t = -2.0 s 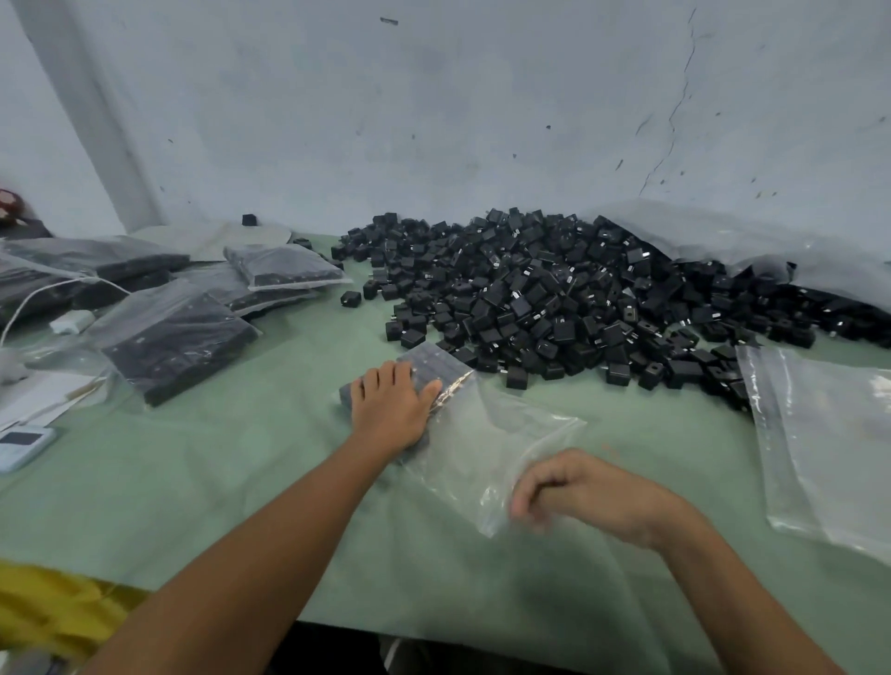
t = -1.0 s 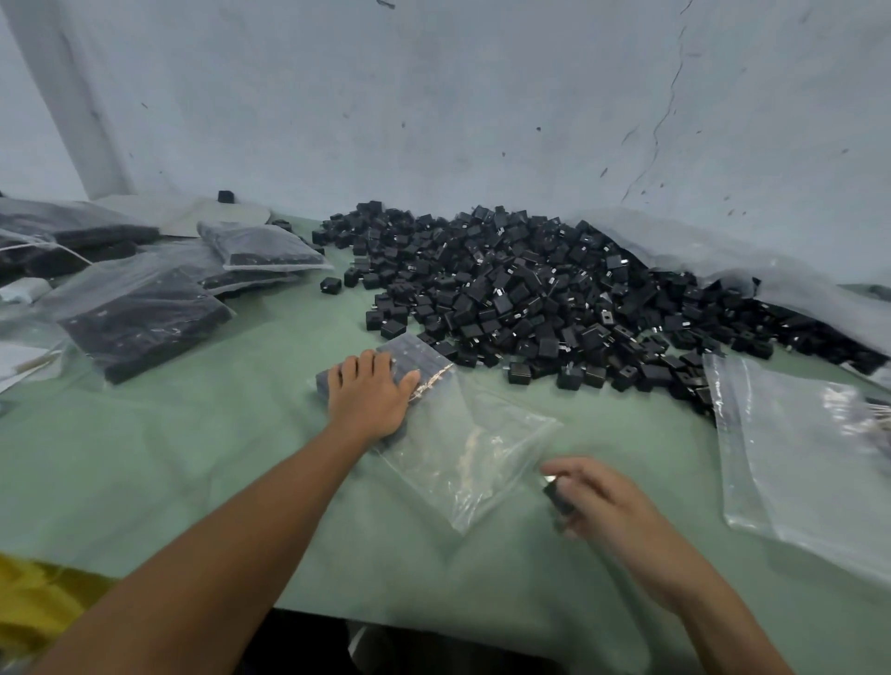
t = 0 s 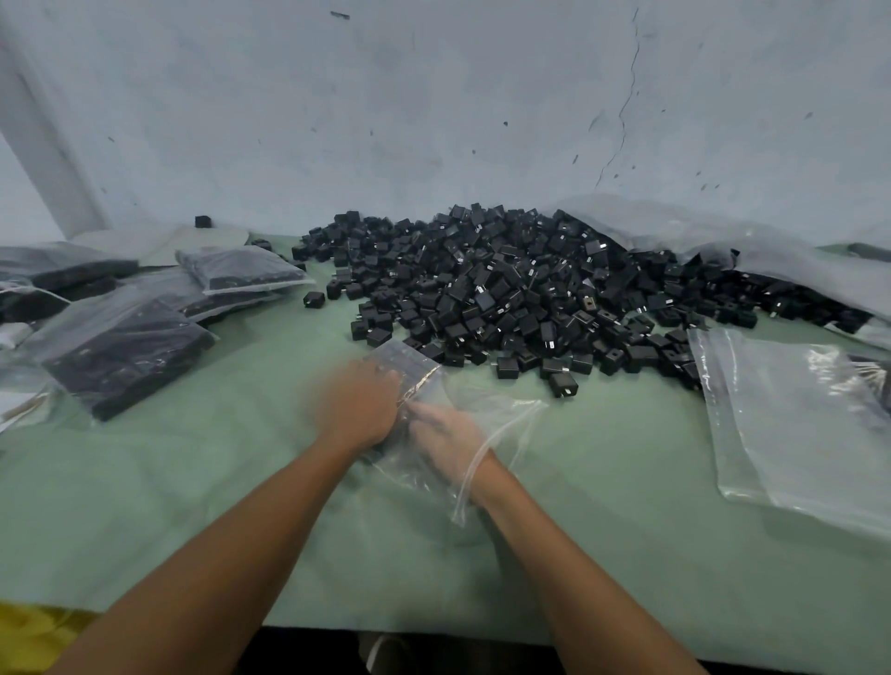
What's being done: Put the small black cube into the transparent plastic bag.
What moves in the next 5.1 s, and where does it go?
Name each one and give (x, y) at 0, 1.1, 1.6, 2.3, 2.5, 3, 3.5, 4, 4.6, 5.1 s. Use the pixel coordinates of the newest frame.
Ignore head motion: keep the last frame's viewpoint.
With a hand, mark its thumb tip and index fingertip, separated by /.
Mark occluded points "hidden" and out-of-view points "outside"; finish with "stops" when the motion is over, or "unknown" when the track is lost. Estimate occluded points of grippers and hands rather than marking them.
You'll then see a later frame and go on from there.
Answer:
small black cube adapter: (406, 413) (427, 422) (424, 425) hidden hidden hidden hidden hidden hidden hidden
small black cube adapter: (562, 384) (562, 384) (562, 384) (565, 384) (567, 386) (568, 466) (444, 423) (446, 416) (428, 412) (427, 416)
left hand: (390, 372)/(374, 369) (410, 379)/(372, 359) (410, 381)/(372, 359) (413, 383)/(370, 356) (414, 382)/(370, 356) (413, 382)/(369, 357) stops
right hand: (413, 425)/(406, 412) (417, 420)/(418, 422) (416, 430)/(413, 422) (580, 393)/(556, 381) (558, 401)/(561, 378) (573, 463)/(550, 443) (452, 420)/(436, 419) (437, 413)/(432, 401) (432, 418)/(426, 401) (431, 415)/(428, 412)

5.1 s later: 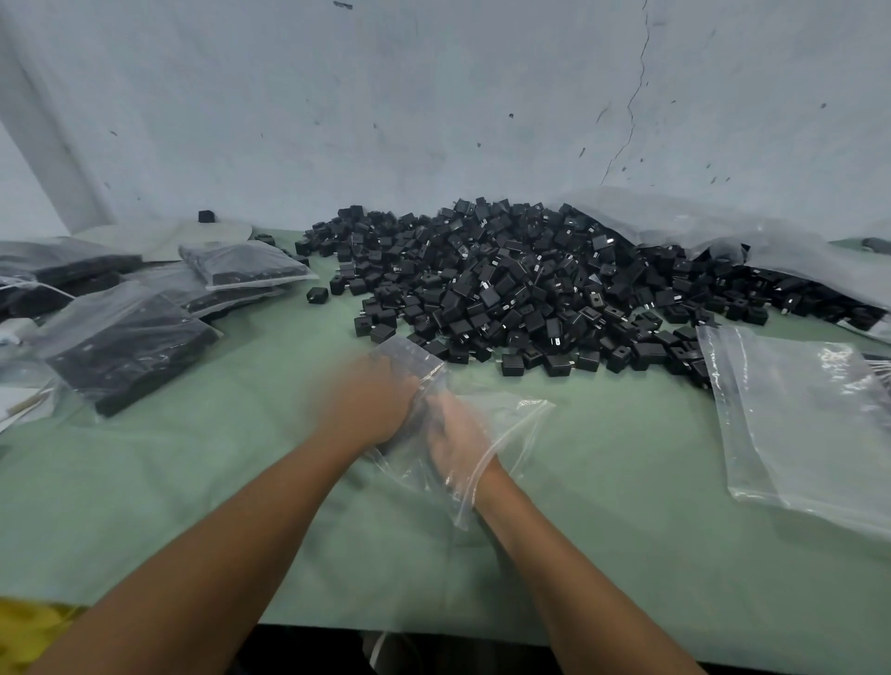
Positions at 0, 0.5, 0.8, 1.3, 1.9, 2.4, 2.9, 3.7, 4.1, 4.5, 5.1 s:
small black cube adapter: (512, 365) (512, 365) (512, 365) (512, 360) (522, 479) (448, 396) (452, 403) (446, 403) hidden hidden hidden
left hand: (412, 375)/(384, 357) (413, 379)/(382, 355) (414, 379)/(382, 356) (415, 378)/(381, 356) (414, 378)/(380, 356) (414, 378)/(381, 355) (414, 378)/(381, 355) (431, 368)/(401, 363) stops
right hand: (435, 412)/(432, 410) (432, 422)/(433, 416) (539, 462)/(524, 468) (515, 372)/(515, 350) (515, 494)/(519, 488) (443, 401)/(431, 396) (448, 403)/(437, 398) (436, 407)/(435, 405) (462, 457)/(442, 457) (571, 373)/(560, 355) (555, 371)/(571, 362)

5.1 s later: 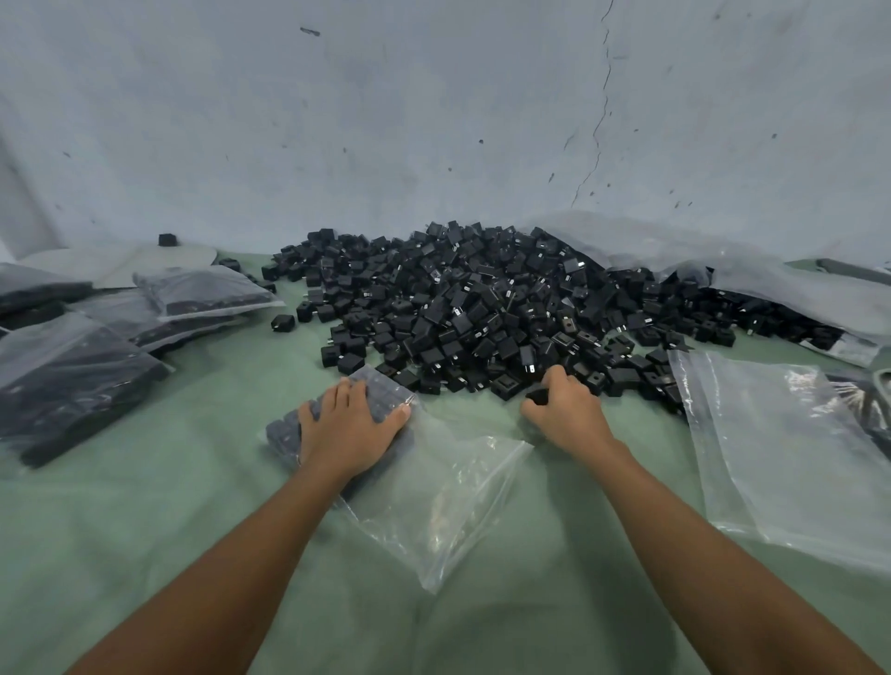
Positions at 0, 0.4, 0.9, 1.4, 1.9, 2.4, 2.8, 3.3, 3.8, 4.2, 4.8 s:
small black cube adapter: (537, 397) (553, 498) (446, 431) (432, 433) (426, 433) (431, 433) (439, 434) (430, 440) hidden hidden hidden
left hand: (405, 402)/(361, 376) (405, 403)/(361, 376) (405, 403)/(360, 375) (406, 403)/(361, 376) (405, 404)/(360, 376) (405, 404)/(361, 377) (405, 404)/(361, 377) (406, 404)/(360, 377) (407, 403)/(364, 373) (409, 398)/(391, 377) (416, 396)/(374, 365)
right hand: (529, 400)/(545, 391) (555, 495)/(541, 494) (446, 438)/(438, 427) (429, 430)/(419, 436) (435, 440)/(418, 448) (431, 428)/(434, 419) (440, 438)/(433, 439) (427, 437)/(429, 430) (433, 441)/(433, 445) (427, 445)/(429, 450) (422, 455)/(420, 449)

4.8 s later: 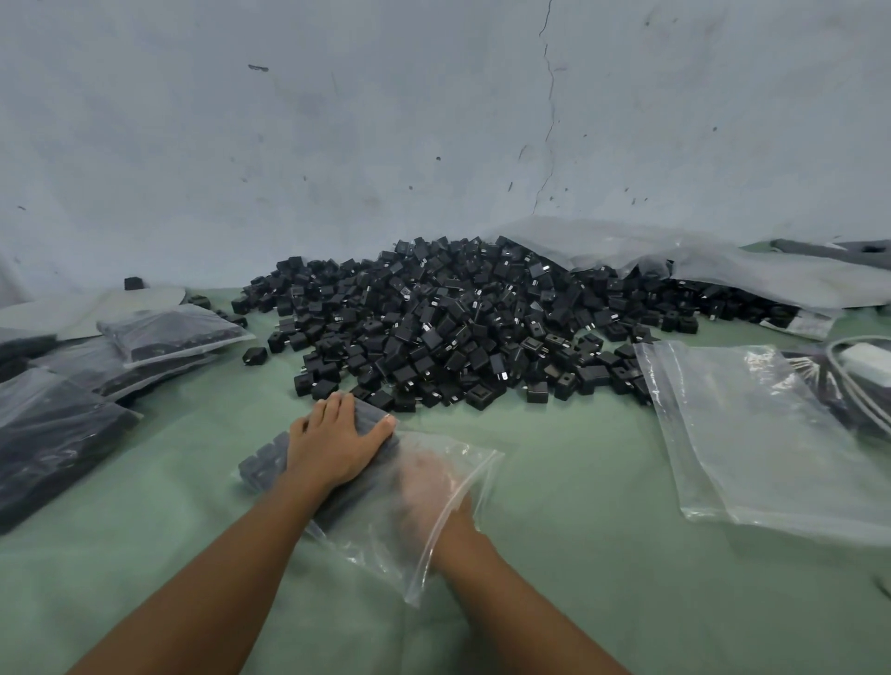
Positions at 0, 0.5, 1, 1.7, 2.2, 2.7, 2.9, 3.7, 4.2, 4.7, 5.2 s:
small black cube adapter: hidden hidden (512, 362) (530, 481) (391, 488) (382, 480) (407, 467) hidden hidden hidden hidden
right hand: (401, 475)/(400, 468) (530, 412)/(515, 419) (505, 372)/(515, 346) (527, 489)/(519, 465) (394, 488)/(384, 474) (374, 498)/(378, 467) (399, 470)/(402, 469) (439, 463)/(423, 474) (411, 474)/(406, 455) (401, 471)/(402, 467) (398, 479)/(397, 475)

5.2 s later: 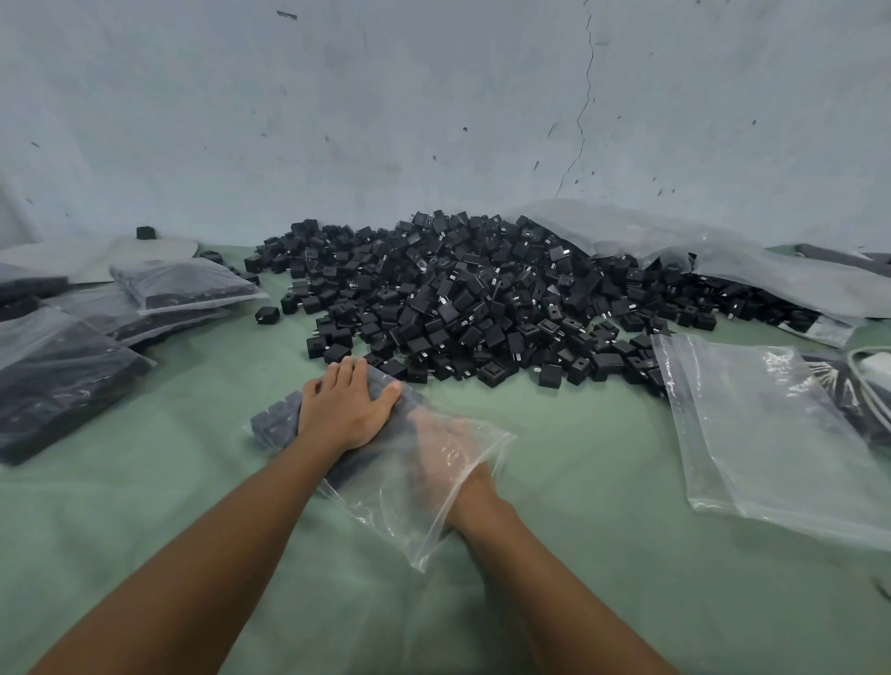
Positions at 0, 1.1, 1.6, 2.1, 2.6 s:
small black cube adapter: hidden hidden hidden (528, 401) (557, 441)
left hand: (395, 380)/(360, 354) (401, 382)/(374, 353) (400, 384)/(374, 354) (401, 381)/(373, 356) (394, 387)/(364, 382)
right hand: (407, 447)/(406, 443) (431, 294)/(438, 275) (437, 326)/(451, 302) (516, 413)/(522, 379) (540, 456)/(545, 426)

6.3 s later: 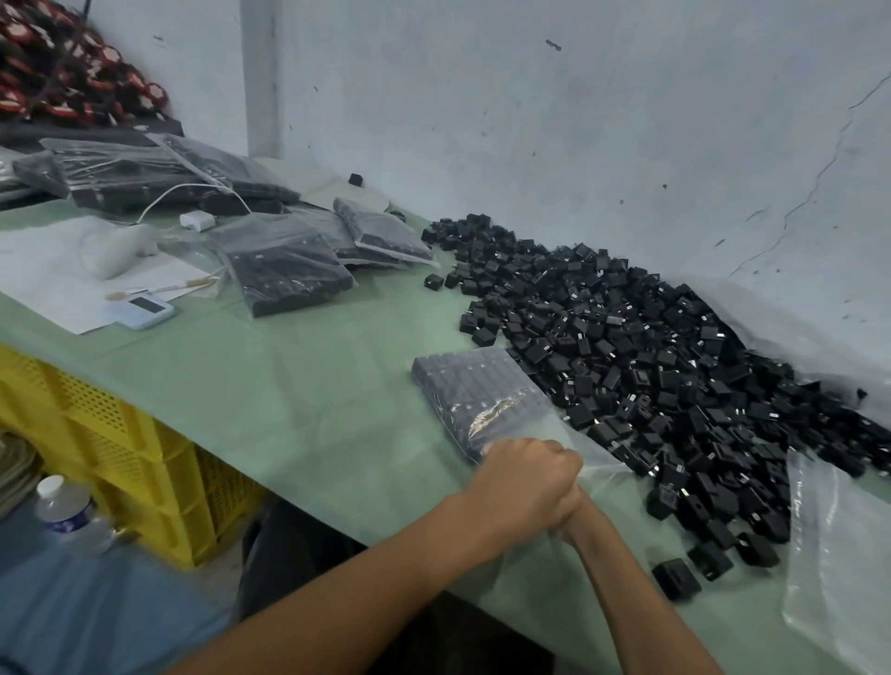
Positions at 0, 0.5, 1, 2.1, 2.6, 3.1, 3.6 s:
small black cube adapter: (677, 579) (677, 579) (677, 579) (672, 580) (566, 511) (525, 446) (513, 456)
left hand: (562, 477)/(551, 480) (492, 392)/(487, 372) (496, 391)/(477, 382) (503, 392)/(482, 372) stops

